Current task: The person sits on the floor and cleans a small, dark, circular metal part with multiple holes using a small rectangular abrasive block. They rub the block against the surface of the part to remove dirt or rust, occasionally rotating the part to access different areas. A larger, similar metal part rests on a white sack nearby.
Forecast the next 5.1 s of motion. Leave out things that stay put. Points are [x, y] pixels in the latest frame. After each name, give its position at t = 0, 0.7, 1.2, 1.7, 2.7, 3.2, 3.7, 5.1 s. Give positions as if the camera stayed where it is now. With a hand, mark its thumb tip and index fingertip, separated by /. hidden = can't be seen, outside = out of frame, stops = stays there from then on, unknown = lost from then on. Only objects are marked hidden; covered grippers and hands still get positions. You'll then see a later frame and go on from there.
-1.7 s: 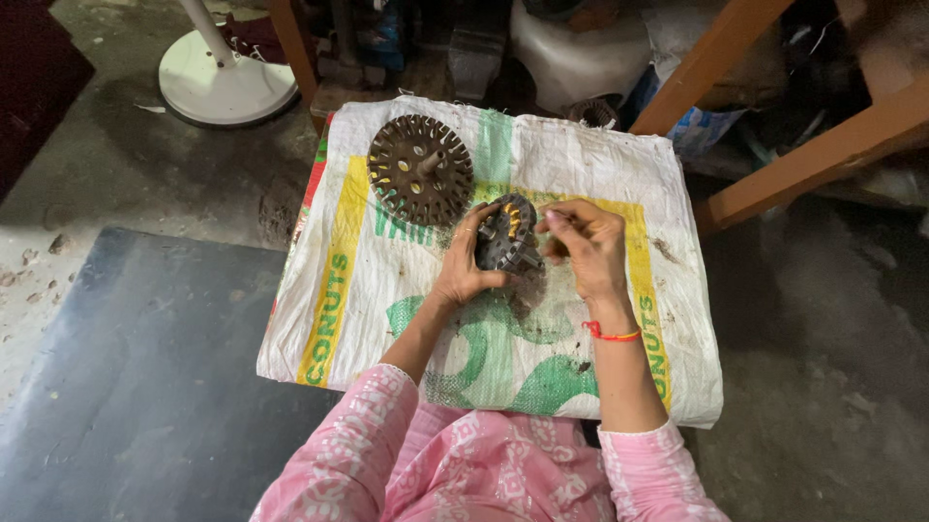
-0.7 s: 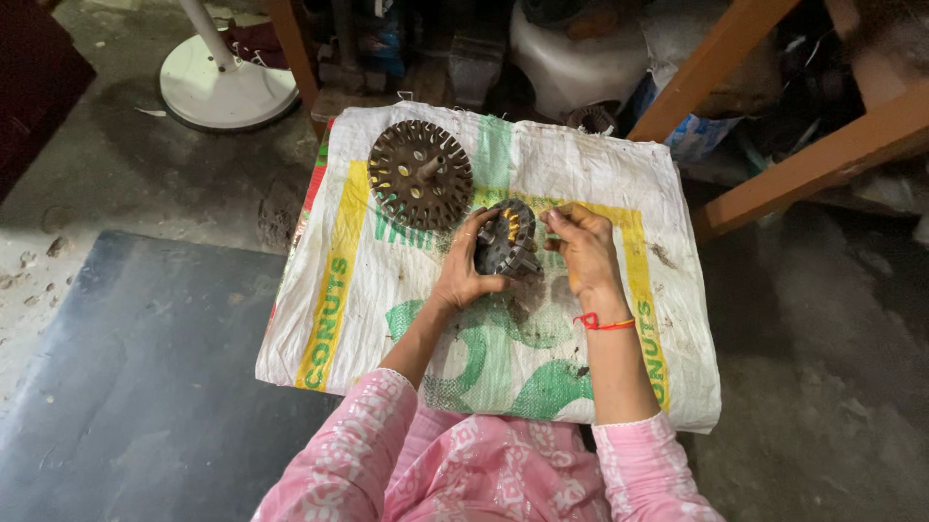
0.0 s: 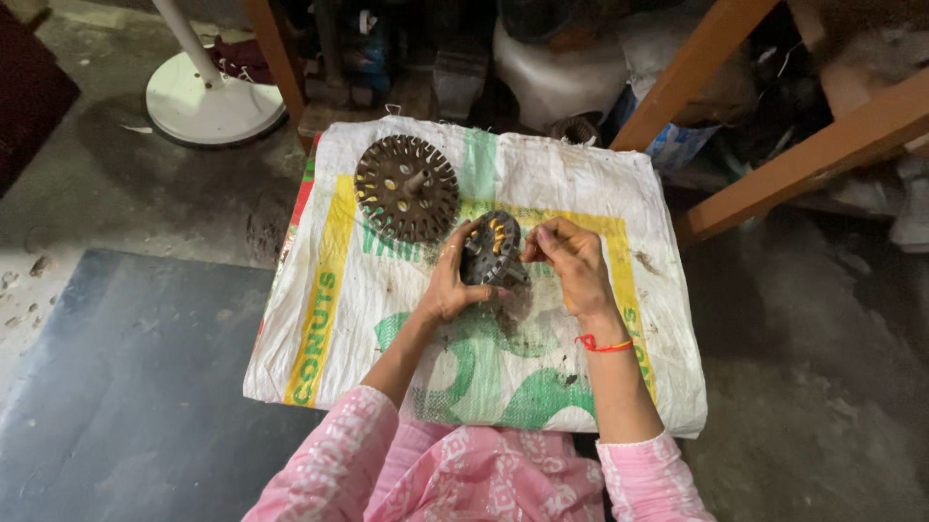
small thin abrasive strip: [533, 236] [526, 239] [523, 241] [509, 234] [538, 220] [528, 214] [528, 219] [524, 227]
left hand: [501, 295]/[474, 223] [523, 247]/[522, 225] [515, 238]/[513, 225] [509, 239]/[506, 222] [519, 221]/[515, 228] [518, 216]/[517, 227] [519, 222]/[523, 223] [519, 280]/[490, 228]
right hand: [542, 232]/[531, 239] [524, 244]/[519, 234] [526, 250]/[541, 225] [520, 255]/[516, 228] [530, 228]/[541, 218] [531, 221]/[531, 214] [530, 227]/[529, 209] [531, 225]/[530, 226]

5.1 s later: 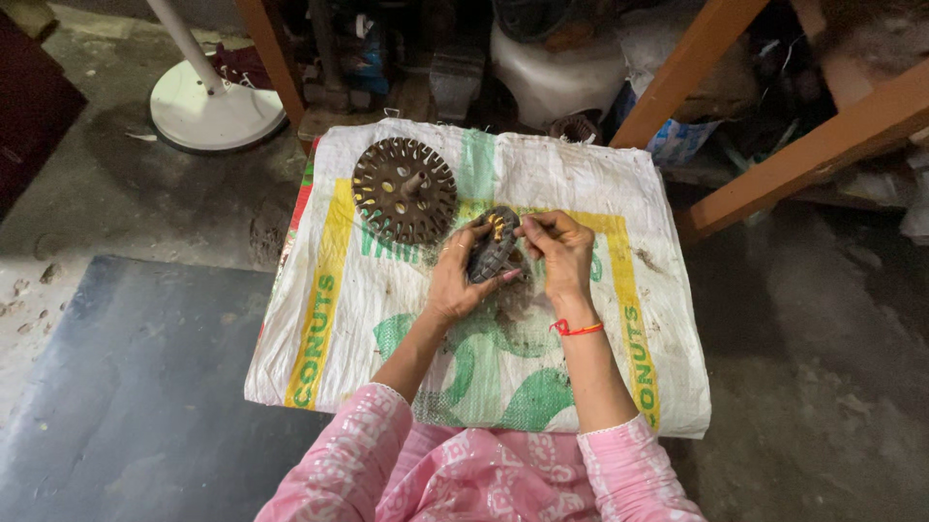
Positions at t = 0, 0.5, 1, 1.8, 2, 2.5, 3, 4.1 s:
left hand: [515, 276]/[486, 224] [503, 275]/[483, 226] [502, 278]/[484, 227] [495, 281]/[483, 226] stops
right hand: [527, 220]/[525, 221] [524, 235]/[526, 228] [540, 256]/[528, 250] [559, 222]/[552, 223] [537, 214]/[531, 212] [537, 258]/[535, 262] [500, 243]/[499, 246] [530, 239]/[525, 236]

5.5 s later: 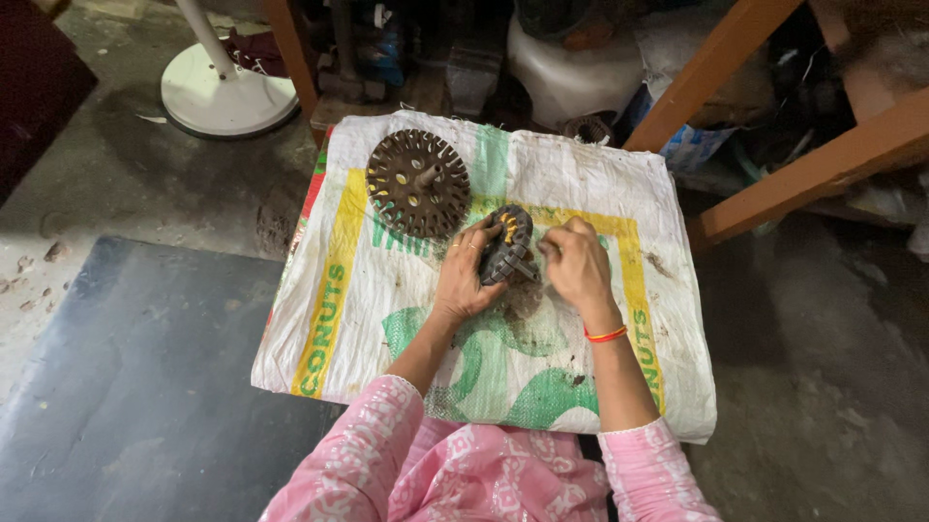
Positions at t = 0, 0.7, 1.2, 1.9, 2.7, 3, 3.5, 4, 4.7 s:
small thin abrasive strip: hidden [525, 223] [538, 232] [532, 210] [537, 221] [539, 221] [542, 220] [521, 208] [522, 202]
right hand: [544, 243]/[545, 247] [533, 225]/[526, 228] [543, 238]/[543, 231] [539, 211]/[533, 211] [542, 224]/[536, 226] [535, 243]/[538, 244] [551, 220]/[542, 221] [524, 206]/[521, 205] [524, 204]/[522, 200]

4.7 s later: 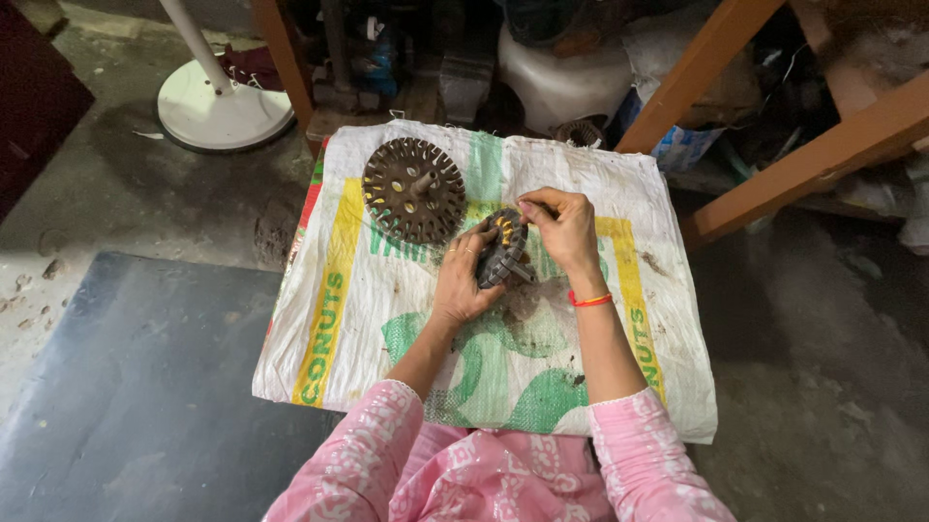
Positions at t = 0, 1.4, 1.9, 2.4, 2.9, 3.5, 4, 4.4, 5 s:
small thin abrasive strip: [518, 204] [518, 232] [543, 223] [531, 209] [532, 214] [528, 210] [536, 219] [541, 225] [543, 222]
right hand: [521, 206]/[519, 203] [522, 234]/[520, 232] [545, 223]/[538, 237] [539, 207]/[529, 210] [537, 214]/[529, 220] [544, 202]/[533, 205] [543, 266]/[556, 266] [548, 227]/[541, 225] [548, 226]/[539, 228]

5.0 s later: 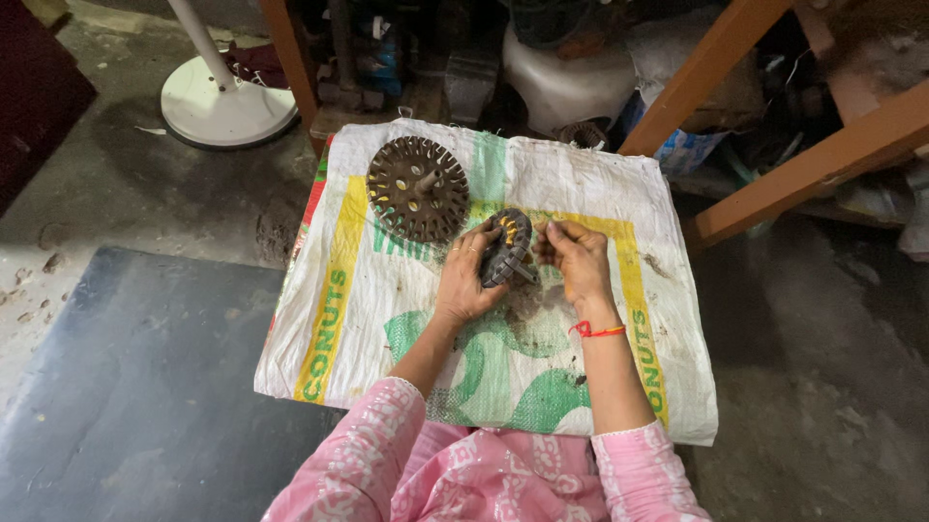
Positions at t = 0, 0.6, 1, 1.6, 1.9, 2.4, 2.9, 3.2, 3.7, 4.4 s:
small dark slotted metal stator: [507, 248] [504, 248] [504, 247] [505, 249] [504, 248] [504, 248] [505, 247] [507, 245] [528, 246] [528, 246]
small thin abrasive strip: [546, 223] [536, 211] [539, 216] [537, 248] [536, 236] [532, 215] [522, 205] [529, 214] [525, 198] [534, 203]
left hand: [506, 285]/[495, 228] [505, 285]/[494, 230] [505, 286]/[493, 230] [505, 284]/[494, 230] [504, 285]/[494, 229] [504, 282]/[495, 229] [506, 284]/[494, 229] [509, 283]/[493, 223] [528, 205]/[524, 186] [526, 207]/[524, 207]
right hand: [550, 227]/[541, 229] [546, 211]/[536, 210] [549, 216]/[541, 218] [543, 249]/[547, 248] [555, 221]/[545, 222] [541, 216]/[539, 211] [525, 206]/[525, 205] [534, 216]/[529, 214] [553, 208]/[528, 199] [556, 223]/[544, 205]

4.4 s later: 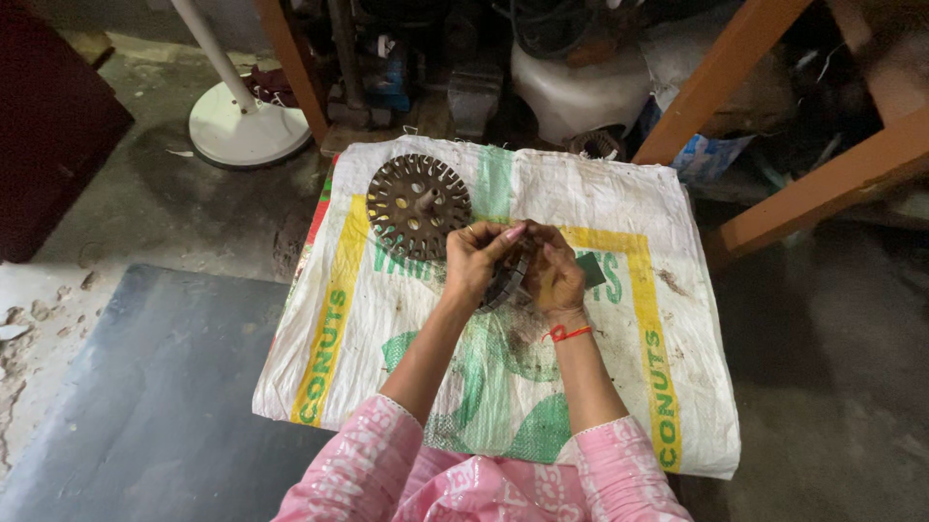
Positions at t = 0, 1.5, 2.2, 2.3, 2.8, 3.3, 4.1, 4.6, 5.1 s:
small thin abrasive strip: [525, 226] [524, 241] [517, 253] [519, 243] [515, 234] [512, 229] [525, 234] stops
left hand: [517, 231]/[517, 231] [513, 241]/[515, 234] [512, 260]/[511, 235] [512, 249]/[513, 236] [508, 234]/[506, 237] [508, 225]/[505, 229] [520, 238]/[524, 232] stops
right hand: [548, 247]/[535, 229] [538, 255]/[532, 240] [526, 249]/[529, 243] [526, 250]/[527, 243] [519, 256]/[517, 241] [518, 260]/[516, 240] [533, 247]/[531, 245] [534, 242]/[529, 242] [535, 244]/[532, 235]

